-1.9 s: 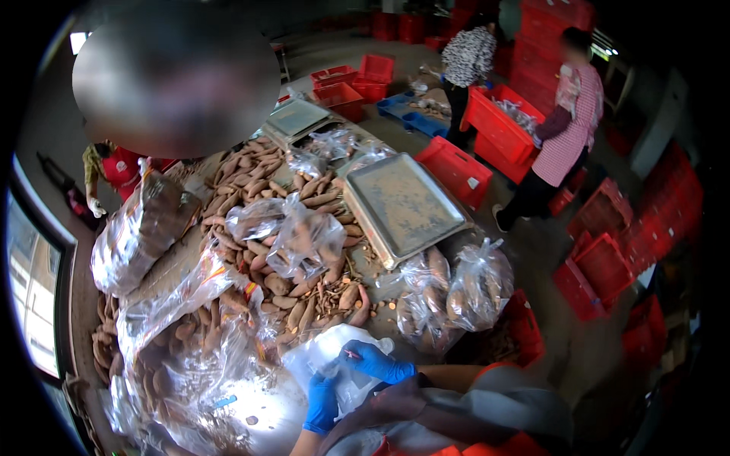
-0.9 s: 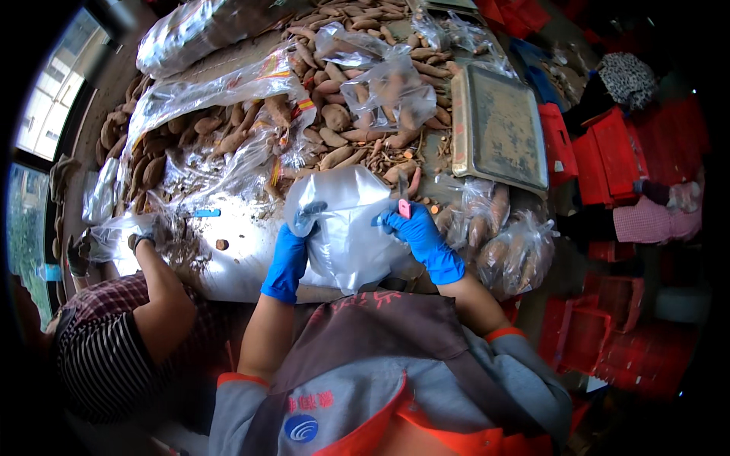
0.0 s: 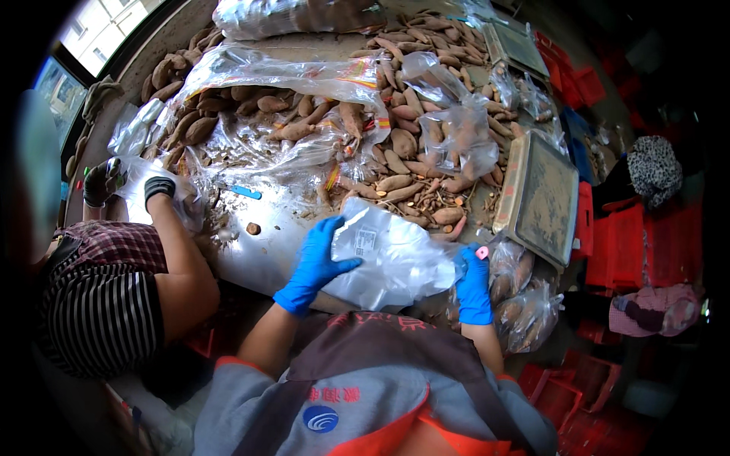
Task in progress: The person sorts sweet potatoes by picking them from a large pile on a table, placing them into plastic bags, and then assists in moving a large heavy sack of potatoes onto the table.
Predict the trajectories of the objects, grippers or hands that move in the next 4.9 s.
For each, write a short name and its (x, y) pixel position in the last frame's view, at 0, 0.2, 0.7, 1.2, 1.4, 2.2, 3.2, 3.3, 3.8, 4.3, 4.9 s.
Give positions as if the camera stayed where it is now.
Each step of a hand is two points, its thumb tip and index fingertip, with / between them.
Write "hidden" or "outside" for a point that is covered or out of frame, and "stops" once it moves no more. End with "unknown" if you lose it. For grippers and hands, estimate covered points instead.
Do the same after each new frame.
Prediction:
pink-handled knife: (482, 252) (437, 252) (434, 269) (439, 263) (458, 234) (438, 213) (412, 220) (407, 219) (434, 263) (440, 246) (442, 254)
clear plastic bag: (396, 256) (377, 256) (376, 256) (378, 259) (391, 274) (391, 274) (391, 274) (391, 274) (400, 262) (386, 261) (370, 260)
tapered sweet potato: (351, 119) (351, 119) (351, 114) (362, 181) (368, 206) (393, 249) (374, 247) (367, 252) (375, 261) (381, 254) (360, 262)
left hand: (360, 263)/(350, 230) (391, 264)/(394, 245) (357, 116)/(343, 101) (365, 177)/(374, 166) (380, 217)/(383, 194) (393, 264)/(415, 229) (363, 263)/(390, 242) (356, 265)/(384, 242) (358, 283)/(390, 240) (366, 264)/(379, 247) (297, 117)/(292, 111)
right hand: (462, 247)/(467, 255) (416, 255)/(421, 255) (421, 273)/(424, 272) (428, 265)/(431, 262) (450, 235)/(449, 235) (433, 217)/(418, 226) (404, 224)/(399, 227) (407, 225)/(405, 231) (420, 263)/(425, 252) (427, 252)/(428, 248) (432, 261)/(428, 255)

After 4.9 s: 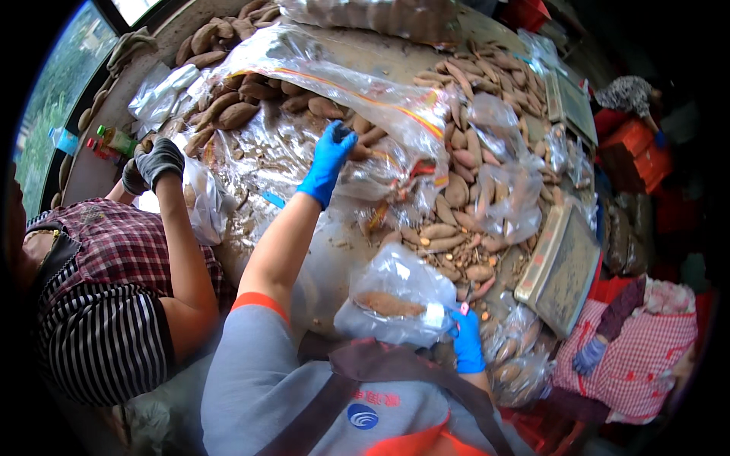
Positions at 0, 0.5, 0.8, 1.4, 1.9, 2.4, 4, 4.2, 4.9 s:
pink-handled knife: (464, 308) (465, 312) (462, 313) (462, 313) (468, 303) (469, 303) (484, 320) (492, 332) (456, 339)
clear plastic bag: (396, 300) (399, 303) (400, 305) (399, 300) (473, 381) (473, 381) (473, 381) (438, 347) (419, 322)
thick curved sweet potato: hidden hidden hidden (389, 198) (439, 312) (436, 343) (442, 333) (378, 250) (413, 284)
large clear striped sack of sweet potatoes: (325, 120) (330, 106) (338, 111) stops
left hand: (358, 134)/(351, 124) (371, 73)/(368, 60) (320, 87)/(305, 73) (382, 222)/(394, 197) (424, 343)/(443, 306) (422, 369)/(450, 343) (439, 334)/(463, 323) (373, 260)/(396, 225) (399, 275)/(408, 249)
right hand: (453, 312)/(450, 305) (455, 317)/(453, 313) (452, 318)/(451, 315) (455, 316)/(455, 310) (473, 311)/(479, 307) (468, 296)/(462, 299) (476, 316)/(471, 309) (476, 323)/(470, 315) (443, 335)/(444, 332)

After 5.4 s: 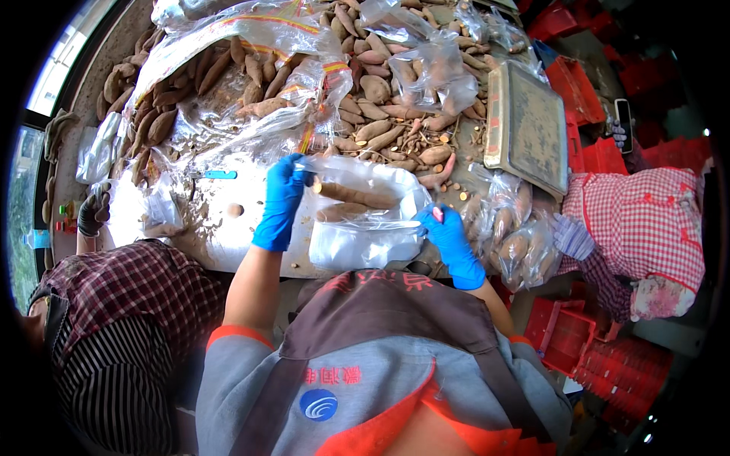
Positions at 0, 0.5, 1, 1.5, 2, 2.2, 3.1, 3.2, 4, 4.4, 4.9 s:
pink-handled knife: (438, 213) (457, 210) (396, 248) (572, 138) (641, 122) (562, 153) (407, 206) (411, 211) (393, 213) (410, 204) (435, 189)
clear plastic bag: (365, 203) (347, 201) (338, 196) (406, 172) (559, 108) (544, 108) (569, 136) stops
tapered sweet potato: (344, 212) (320, 184) (318, 177) (356, 99) hidden hidden hidden hidden hidden hidden hidden
thick curved sweet potato: (358, 196) (353, 222) (363, 222) (409, 207) hidden hidden hidden hidden hidden hidden hidden
second clear plastic bag: hidden hidden hidden hidden hidden hidden (366, 210) (369, 209) (368, 207) (376, 166) (377, 183)
left hand: (303, 164)/(305, 157) (290, 183)/(294, 177) (301, 165)/(307, 159) (297, 141)/(307, 132) (311, 194)/(321, 188) (313, 205)/(322, 203) (305, 206)/(318, 205) (323, 206)/(337, 206) (372, 231)/(368, 225) (320, 188)/(330, 176) (310, 186)/(308, 175)
right hand: (422, 212)/(423, 215) (444, 211)/(443, 213) (394, 255)/(390, 240) (541, 151)/(536, 157) (621, 119)/(615, 121) (554, 149)/(549, 146) (399, 216)/(400, 212) (398, 216)/(401, 211) (384, 217)/(388, 213) (425, 197)/(411, 194) (411, 187)/(411, 193)

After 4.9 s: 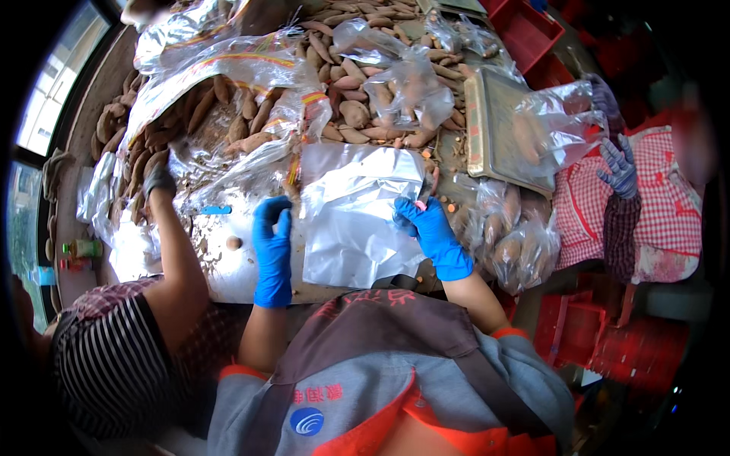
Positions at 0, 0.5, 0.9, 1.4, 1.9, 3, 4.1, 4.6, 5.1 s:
pink-handled knife: (420, 205) (427, 220) (415, 244) (408, 178) (418, 181) hidden hidden hidden hidden
second clear plastic bag: (363, 205) (360, 224) (275, 146) (349, 207) (355, 231) (346, 240) (354, 244) (342, 240) (353, 243)
large clear striped sack of sweet potatoes: (226, 114) (226, 114) (226, 114) (226, 114) (226, 114) (210, 120) (215, 130) (212, 142) (212, 142)
left hand: (300, 214)/(297, 204) (336, 215)/(338, 220) (253, 186)/(255, 186) (311, 222)/(310, 224) (367, 225)/(348, 180) (168, 95)/(170, 86) (215, 121)/(207, 122) (192, 132)/(184, 132) (193, 147)/(184, 145)
right hand: (395, 205)/(397, 212) (403, 217)/(403, 221) (404, 244)/(396, 246) (396, 179)/(388, 182) (402, 184)/(407, 192) (396, 239)/(395, 232) (404, 241)/(403, 223) (398, 235)/(396, 225) (404, 245)/(401, 226)

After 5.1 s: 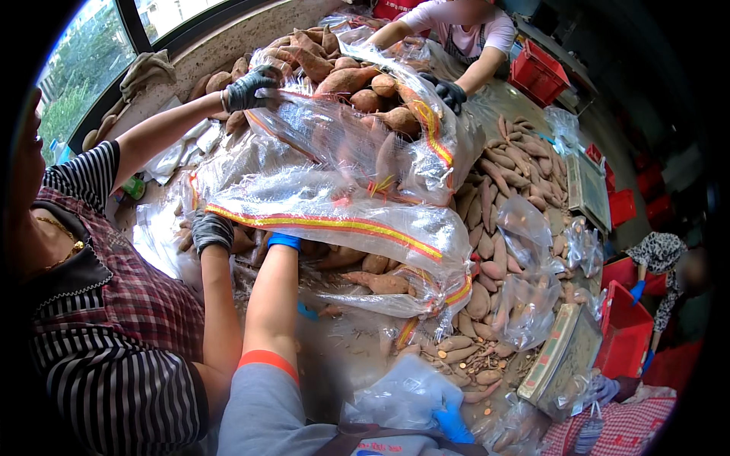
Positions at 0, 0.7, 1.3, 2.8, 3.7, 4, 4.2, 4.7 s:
pink-handled knife: hidden hidden hidden (446, 391) (492, 432) (481, 453) outside (471, 448)
long thin sweet potato: hidden hidden hidden (337, 279) (433, 421) (452, 446) outside hidden
left hand: (305, 197)/(296, 183) (303, 190)/(291, 174) (312, 188)/(303, 169) (323, 287)/(311, 267) (428, 437)/(448, 408) outside/(444, 446) outside outside
right hand: (433, 413)/(438, 394) (431, 410)/(436, 392) (431, 407)/(431, 398) (434, 400)/(442, 379) (470, 421)/(479, 406) (463, 449)/(456, 444) outside outside

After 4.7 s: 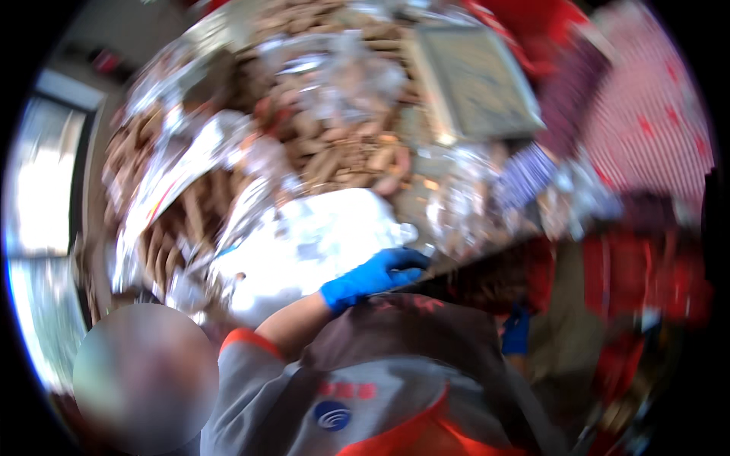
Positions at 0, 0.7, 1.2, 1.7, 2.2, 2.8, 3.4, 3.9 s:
pink-handled knife: (398, 237) (325, 196) hidden hidden hidden (360, 223) (424, 164) (405, 184)
second clear plastic bag: (325, 245) (325, 245) (325, 245) (325, 245) (325, 245) (336, 259) (389, 206) (381, 197)
stack of plastic bags: (336, 234) (336, 234) (336, 234) (336, 234) (336, 234) (333, 228) (379, 171) (374, 175)
large clear striped sack of sweet potatoes: (194, 205) (194, 205) (185, 202) (204, 188) (184, 206) (175, 197) stops
left hand: (414, 273)/(422, 265) (243, 254)/(223, 250) (190, 177)/(159, 174) (170, 150)/(150, 146) (164, 166)/(156, 159) (316, 258)/(284, 226) (359, 174)/(354, 167) (342, 175)/(322, 151)
right hand: (513, 303)/(507, 297) (324, 201)/(318, 197) (262, 179)/(241, 159) (205, 133)/(203, 120) (224, 111)/(225, 107) (367, 234)/(364, 217) (413, 171)/(410, 145) (447, 241)/(445, 223)

